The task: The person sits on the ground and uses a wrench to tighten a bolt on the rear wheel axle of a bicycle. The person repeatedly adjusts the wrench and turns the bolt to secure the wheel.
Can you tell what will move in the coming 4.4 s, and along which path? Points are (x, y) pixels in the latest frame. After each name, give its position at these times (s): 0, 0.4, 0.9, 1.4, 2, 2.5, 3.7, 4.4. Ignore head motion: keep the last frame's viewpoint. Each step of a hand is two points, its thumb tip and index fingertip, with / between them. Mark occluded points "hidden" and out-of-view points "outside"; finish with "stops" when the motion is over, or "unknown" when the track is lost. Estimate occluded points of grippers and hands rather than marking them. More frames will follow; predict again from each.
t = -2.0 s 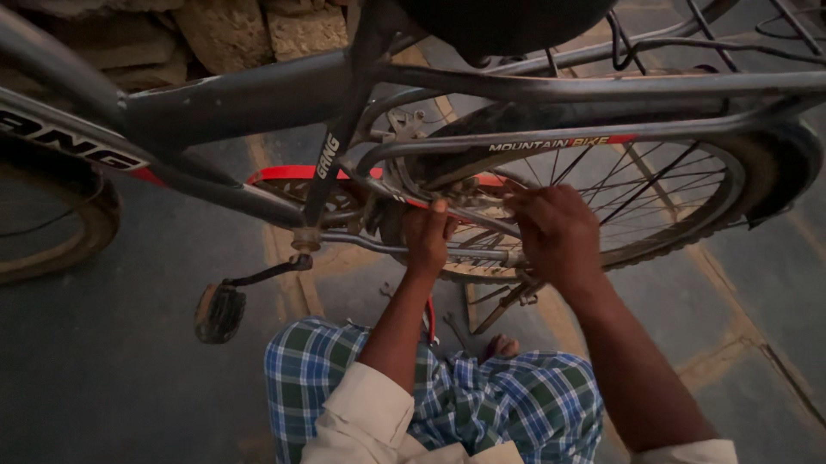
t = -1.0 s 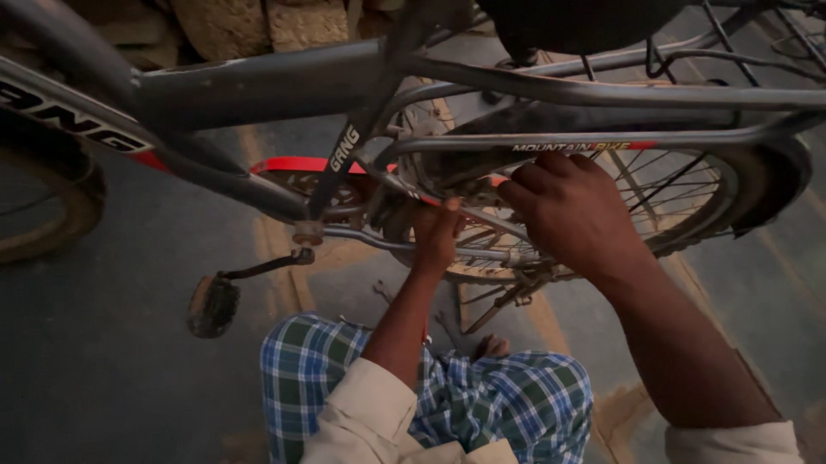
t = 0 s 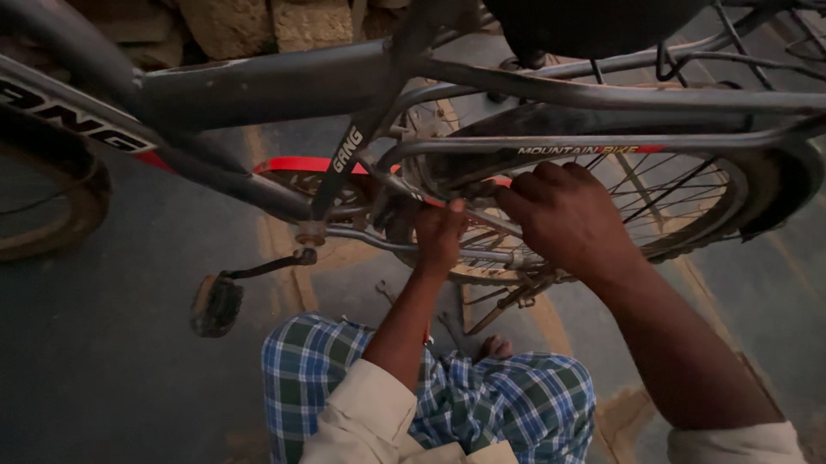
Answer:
small silver wrench: (488, 189) (493, 192) (493, 192) (512, 196) (535, 246) (445, 297) (416, 311) (447, 284)
bicycle rear wheel: (589, 193) (589, 193) (589, 193) (589, 193) (589, 193) (589, 193) (575, 220) (611, 224)
left hand: (458, 202)/(458, 229) (458, 204)/(453, 236) (458, 206)/(457, 239) (447, 210)/(459, 221) (446, 228)/(457, 231) (473, 301)/(451, 250) (424, 289)/(427, 277) (445, 281)/(454, 263)
right hand: (523, 210)/(509, 196) (534, 210)/(510, 195) (529, 208)/(511, 199) (533, 203)/(521, 180) (524, 207)/(511, 196) (455, 294)/(462, 278) (440, 287)/(454, 250) (510, 239)/(534, 210)

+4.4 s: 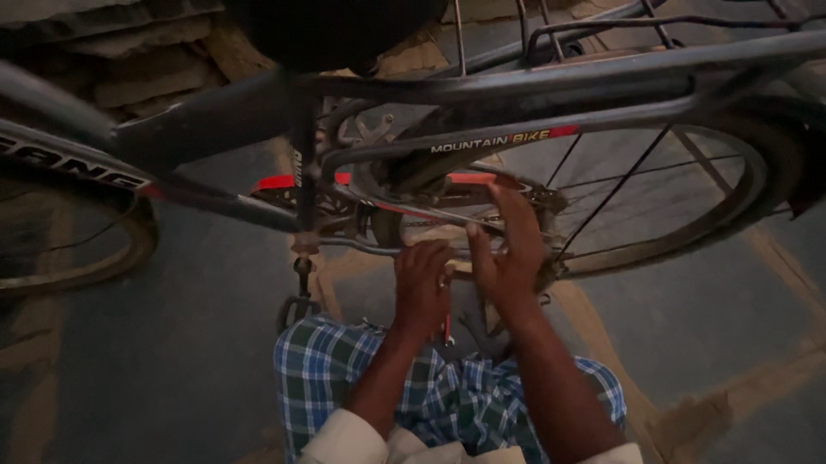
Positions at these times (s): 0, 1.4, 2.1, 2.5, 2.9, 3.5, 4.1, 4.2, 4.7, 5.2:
small silver wrench: (445, 273) (413, 281) (488, 272) (461, 219) (461, 205) (508, 315) (564, 283) (566, 277) (702, 278) (478, 274)
bicycle rear wheel: (568, 196) (566, 196) (567, 197) (567, 197) (567, 197) (567, 197) (567, 197) (567, 197) (561, 181) (556, 197)
left hand: (443, 271)/(451, 252) (427, 259)/(434, 247) (411, 244)/(403, 219) (448, 247)/(445, 237) (453, 257)/(453, 254) (456, 266)/(456, 245) (457, 262)/(461, 237) (456, 261)/(462, 238) (459, 262)/(453, 242) (451, 259)/(457, 244)
right hand: (475, 223)/(496, 190) (435, 239)/(445, 227) (470, 230)/(471, 224) (436, 205)/(451, 203) (439, 197)/(455, 200) (501, 296)/(500, 266) (590, 278)/(569, 273) (597, 268)/(577, 265) (697, 277)/(676, 269) (470, 225)/(468, 216)

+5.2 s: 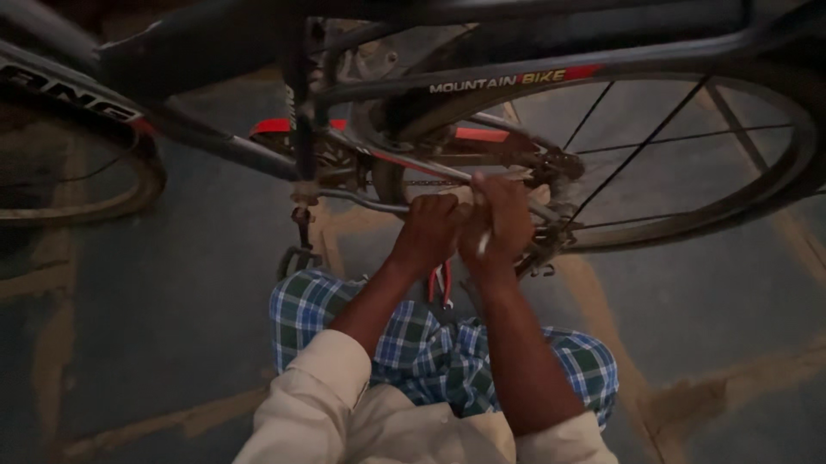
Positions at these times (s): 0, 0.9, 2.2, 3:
small silver wrench: (484, 241) (487, 214) (453, 294) (448, 292)
bicycle rear wheel: (581, 157) (594, 174) stops
left hand: (460, 227)/(467, 212) (467, 221)/(470, 204) (428, 187)/(421, 170) (417, 149)/(420, 144)
right hand: (480, 187)/(479, 177) (492, 162)/(493, 154) (453, 290)/(448, 296) (445, 291)/(443, 303)

